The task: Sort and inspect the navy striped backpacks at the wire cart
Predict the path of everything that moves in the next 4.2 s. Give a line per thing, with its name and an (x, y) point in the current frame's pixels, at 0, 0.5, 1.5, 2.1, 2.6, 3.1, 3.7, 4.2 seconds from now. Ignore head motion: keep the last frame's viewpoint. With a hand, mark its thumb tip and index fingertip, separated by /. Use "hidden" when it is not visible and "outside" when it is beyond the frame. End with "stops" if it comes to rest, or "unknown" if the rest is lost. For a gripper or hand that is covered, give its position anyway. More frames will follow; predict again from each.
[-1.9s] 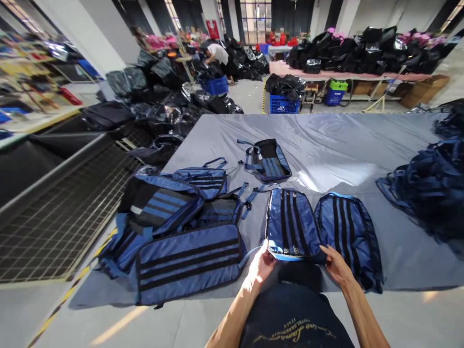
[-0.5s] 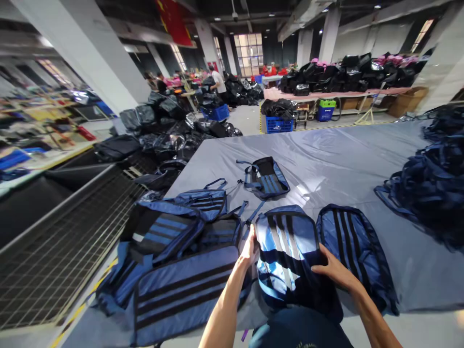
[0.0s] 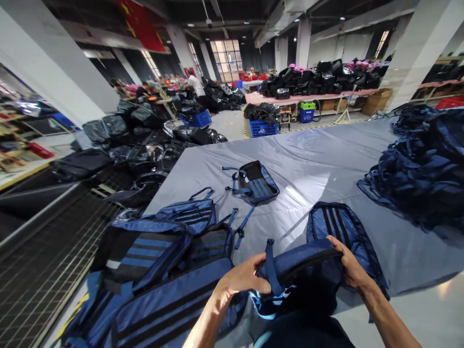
navy backpack with black stripes: (299, 278) (292, 266) (288, 253) (332, 238) (344, 241) (349, 232) stops
navy striped backpack with black panel: (257, 183) (257, 183) (257, 183) (257, 183) (257, 183) (258, 180) (266, 222) (286, 262)
left hand: (271, 288)/(277, 269) (261, 242)/(266, 234) (273, 262)/(257, 249) (301, 243)/(295, 233) (279, 237)/(280, 230) (261, 203)/(261, 195) (276, 267)/(280, 262) (260, 291)/(257, 287)
right hand: (340, 257)/(325, 245) (316, 234)/(325, 240) (315, 254)/(319, 251) (366, 247)/(370, 249) (328, 258)/(335, 248) (331, 252)/(335, 240) (299, 255)/(289, 247) (303, 240)/(315, 246)

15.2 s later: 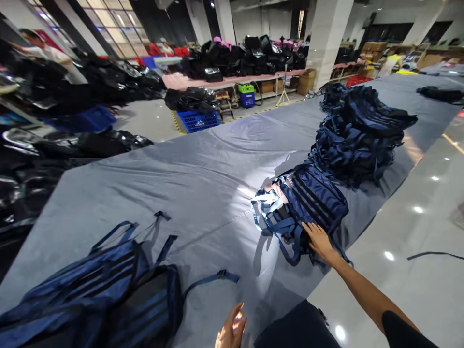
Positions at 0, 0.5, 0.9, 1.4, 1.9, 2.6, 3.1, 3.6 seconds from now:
navy backpack with black stripes: (308, 201) (323, 175) (319, 184) stops
navy striped backpack with black panel: (145, 309) (145, 309) (145, 309) (148, 327) (221, 317) (213, 321) (254, 270) (252, 275)
right hand: (312, 241)/(302, 223) (324, 202)/(318, 191) (308, 246)/(302, 223) (259, 299)/(249, 290) (274, 283)/(268, 285) (249, 233)/(258, 237) (251, 228)/(252, 218) (280, 280)/(285, 279)

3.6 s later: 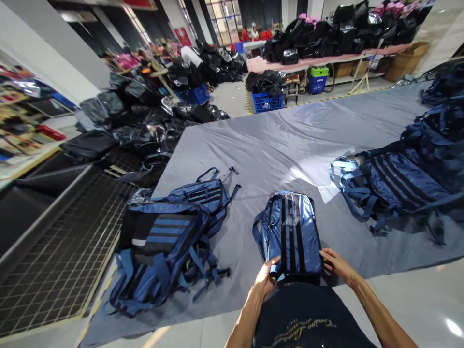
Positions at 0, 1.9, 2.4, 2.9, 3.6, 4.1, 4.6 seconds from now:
navy striped backpack with black panel: (293, 236) (290, 238) (295, 239) (312, 223) (314, 217) stops
navy striped backpack with black panel: (163, 230) (163, 230) (163, 230) (163, 230) (200, 243) (242, 256) (241, 245)
left hand: (281, 256)/(281, 257) (263, 272)/(260, 263) (266, 273)/(263, 262) (223, 248)/(218, 240) (234, 268)/(244, 257) (204, 277)/(206, 276) (162, 271)/(166, 256)

